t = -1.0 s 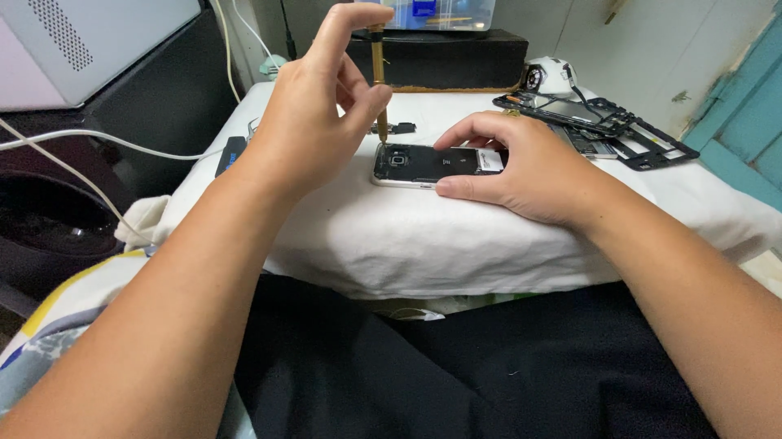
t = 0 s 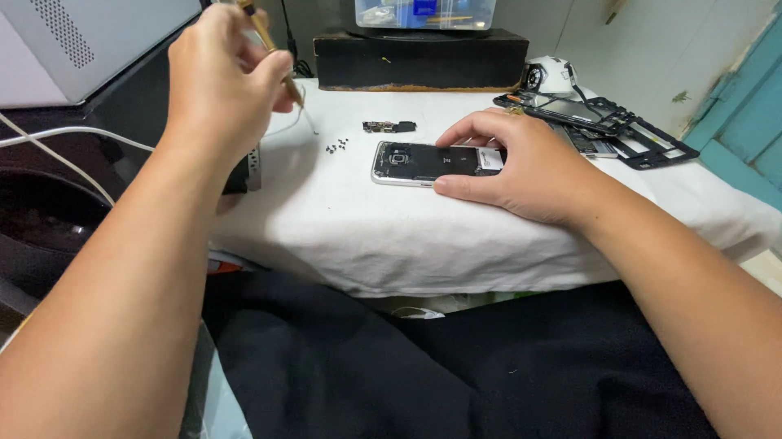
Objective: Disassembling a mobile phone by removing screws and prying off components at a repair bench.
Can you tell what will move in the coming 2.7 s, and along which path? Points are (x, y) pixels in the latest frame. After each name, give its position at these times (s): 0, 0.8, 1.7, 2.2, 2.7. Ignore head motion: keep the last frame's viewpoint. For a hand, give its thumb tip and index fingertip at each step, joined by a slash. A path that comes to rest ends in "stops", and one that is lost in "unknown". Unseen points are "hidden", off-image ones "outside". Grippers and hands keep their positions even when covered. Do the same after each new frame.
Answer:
gold precision screwdriver: (276, 61) (298, 52) (247, 35) (254, 43) (283, 149)
black smartphone with silver rim: (439, 163) (437, 158) (395, 86) (406, 102) (406, 102)
left hand: (281, 53)/(262, 41) (302, 41)/(283, 41) outside (260, 29)/(238, 18) (271, 136)/(275, 142)
right hand: (439, 186)/(439, 153) (437, 190)/(441, 140) (397, 109)/(403, 74) (485, 71)/(479, 50) (547, 126)/(582, 79)

